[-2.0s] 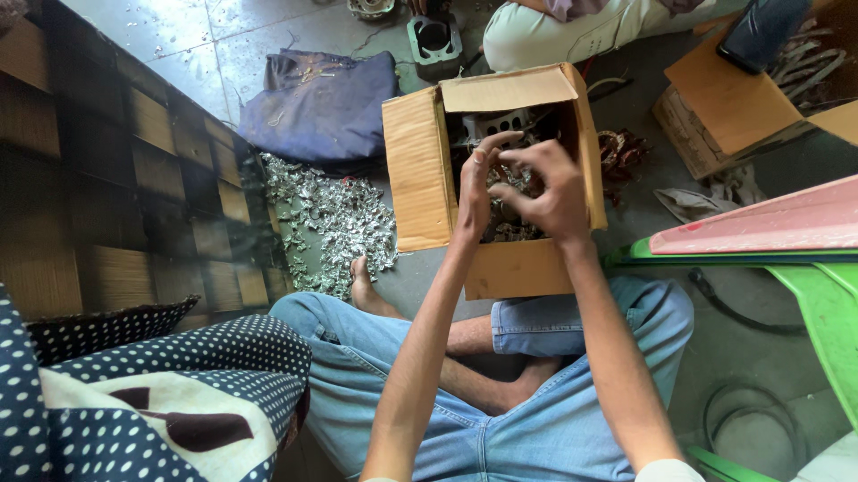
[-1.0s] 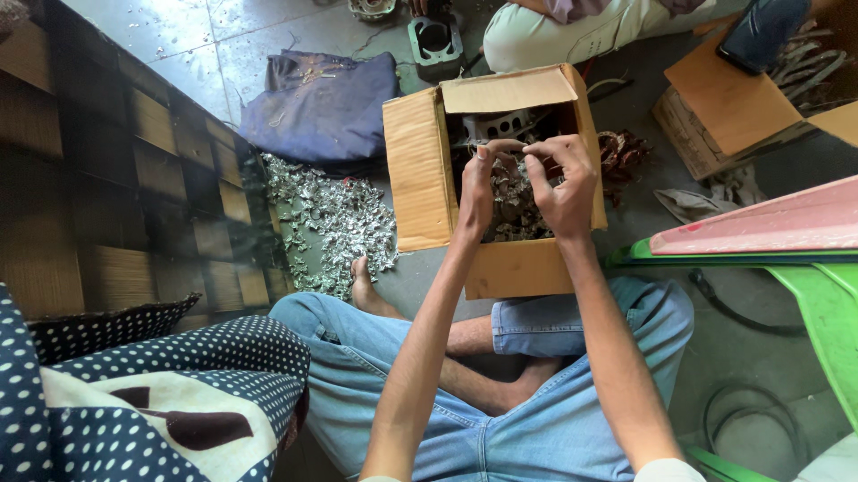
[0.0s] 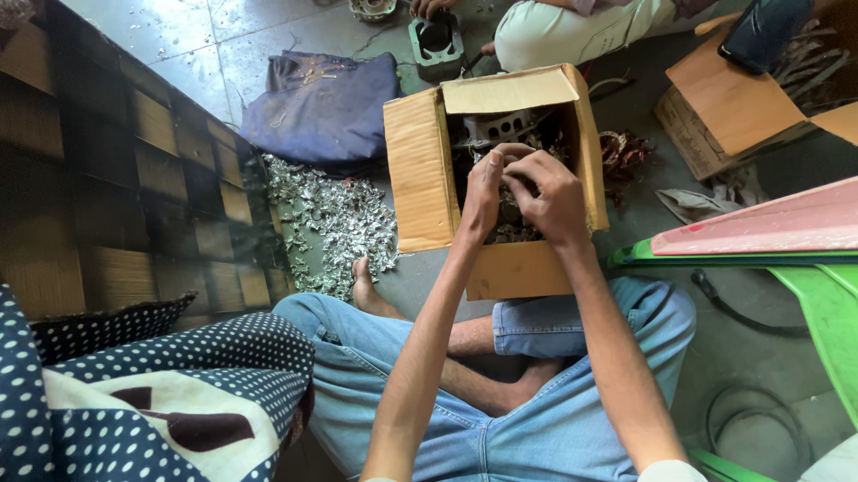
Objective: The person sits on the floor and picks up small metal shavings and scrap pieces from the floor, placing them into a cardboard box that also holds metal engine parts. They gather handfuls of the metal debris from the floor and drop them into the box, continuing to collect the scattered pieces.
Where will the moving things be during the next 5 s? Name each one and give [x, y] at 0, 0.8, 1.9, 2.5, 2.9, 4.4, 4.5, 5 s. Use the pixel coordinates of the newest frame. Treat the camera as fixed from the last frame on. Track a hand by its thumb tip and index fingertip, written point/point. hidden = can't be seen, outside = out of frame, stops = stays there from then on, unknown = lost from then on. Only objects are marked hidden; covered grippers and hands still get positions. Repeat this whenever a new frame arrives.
left hand: [495, 151]/[526, 153] [495, 154]/[526, 151] [468, 151]/[511, 142] [469, 151]/[513, 144] [470, 148]/[512, 139] [474, 149]/[506, 141] [482, 148]/[507, 140] [484, 149]/[482, 143]
right hand: [507, 179]/[508, 168] [518, 170]/[517, 162] [500, 181]/[502, 171] [512, 171]/[514, 163] [503, 180]/[505, 167] [507, 174]/[511, 164] [510, 174]/[514, 164] [496, 183]/[503, 149]

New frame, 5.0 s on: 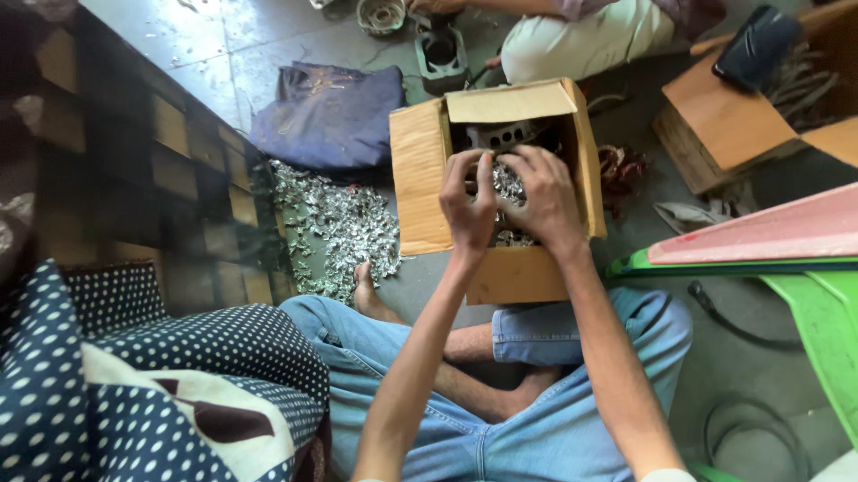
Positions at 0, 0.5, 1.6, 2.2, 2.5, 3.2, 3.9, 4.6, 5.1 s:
pile of loose metal shavings: [342, 226] [342, 226] [342, 226] [342, 226] [342, 226] [342, 226] [342, 226] [352, 228] [360, 234]
left hand: [486, 159]/[484, 154] [377, 219]/[319, 194] [389, 234]/[342, 192] [340, 218]/[309, 190] [341, 230]/[311, 217] [340, 238]/[315, 224] [333, 190]/[282, 165] [321, 182]/[292, 174] [343, 187]/[304, 173]
right hand: [497, 193]/[504, 160] [483, 207]/[507, 198] [488, 189]/[502, 185] [379, 301]/[373, 281] [378, 317]/[378, 299] [387, 320]/[391, 303] [414, 337]/[418, 326] [423, 351]/[427, 334] [424, 348]/[430, 338]

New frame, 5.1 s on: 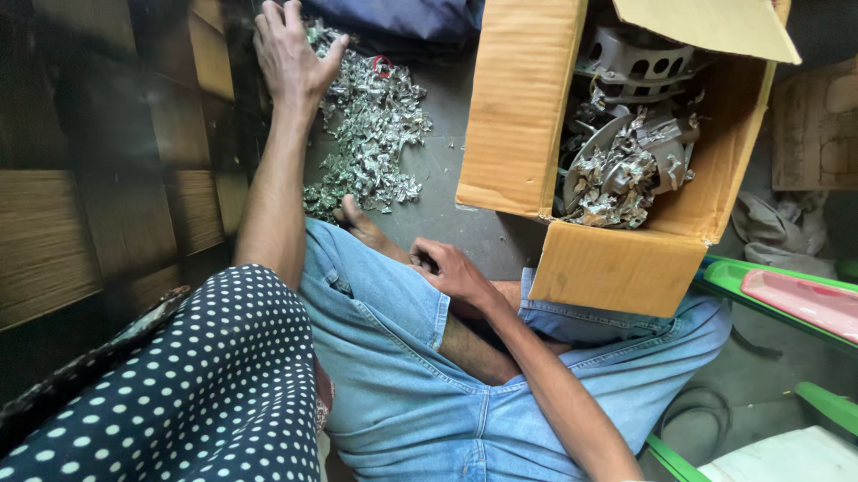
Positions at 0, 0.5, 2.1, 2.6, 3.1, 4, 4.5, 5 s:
left hand: [344, 37]/outside [355, 38]/[311, 30] [347, 23]/[335, 26] unknown

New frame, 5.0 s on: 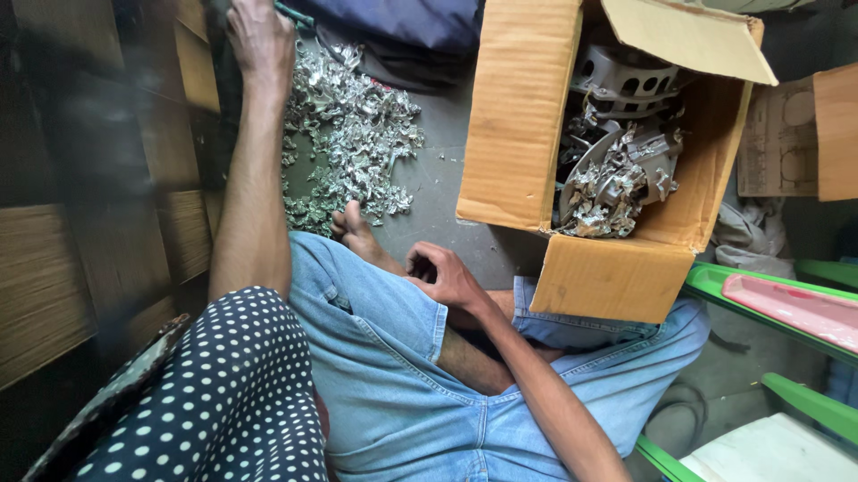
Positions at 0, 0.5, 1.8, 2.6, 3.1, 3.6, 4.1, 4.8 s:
black cable with green connector: hidden [297, 21] [285, 8] [308, 22] [325, 33] [334, 14] [348, 18] outside

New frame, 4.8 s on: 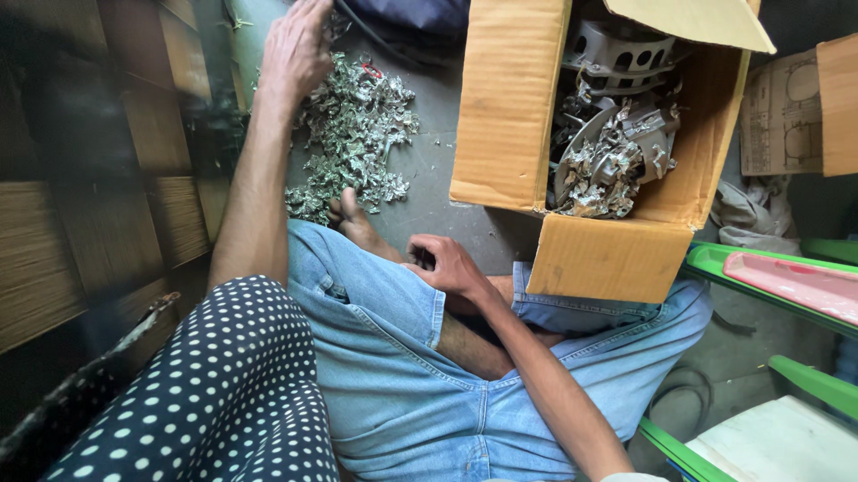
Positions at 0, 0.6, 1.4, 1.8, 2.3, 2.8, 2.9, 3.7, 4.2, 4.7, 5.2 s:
handful of silver metal shavings: hidden hidden [301, 89] [288, 89] [340, 68] [556, 63] [546, 65] [544, 89] [549, 86] [555, 85] [564, 100]
pile of loose metal shavings: [355, 129] [352, 132] [348, 121] [353, 121] [367, 142] stops
left hand: [328, 26]/outside [350, 38]/[336, 40] [326, 82]/[302, 45] [270, 28]/[271, 23] [307, 6]/outside [544, 1]/outside [530, 11]/[551, 4] [529, 41]/[546, 27] [521, 36]/[539, 24] [539, 41]/[558, 28] [540, 41]/[562, 33]

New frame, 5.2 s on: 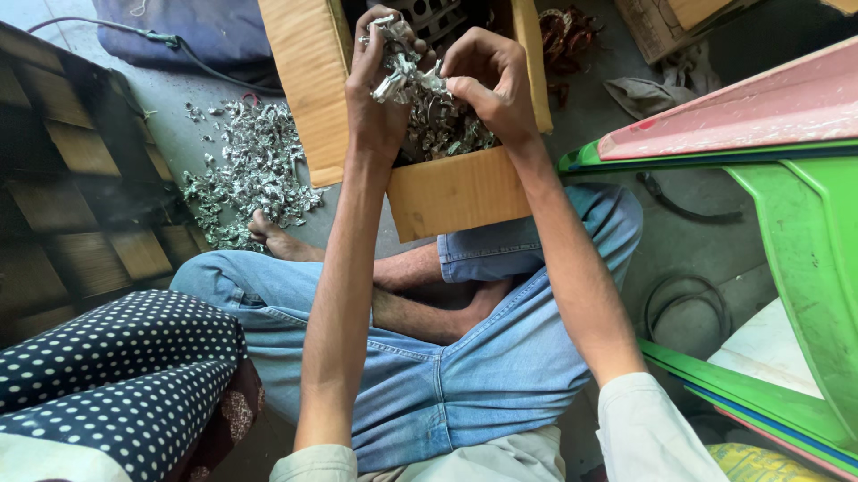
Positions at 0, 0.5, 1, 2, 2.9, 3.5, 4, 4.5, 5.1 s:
handful of silver metal shavings: [404, 67] [401, 53] [411, 59] [413, 72] [442, 110] stops
pile of loose metal shavings: [252, 165] [252, 165] [252, 165] [252, 165] [252, 165] [252, 165] [252, 165] [254, 145] [256, 143]
left hand: [371, 28]/[388, 13] [371, 29]/[387, 17] [384, 31]/[411, 18] [386, 34]/[419, 24] [384, 37]/[422, 14] [238, 140]/[202, 122] [170, 121]/[184, 114] [175, 147]/[189, 138] [167, 164]/[182, 154]
right hand: [451, 81]/[450, 75] [464, 75]/[456, 79] [422, 80]/[432, 49] [442, 74]/[442, 57] [465, 72]/[471, 56] [386, 244]/[377, 236] [337, 223]/[330, 211] [296, 212]/[265, 193] [284, 204]/[270, 194]

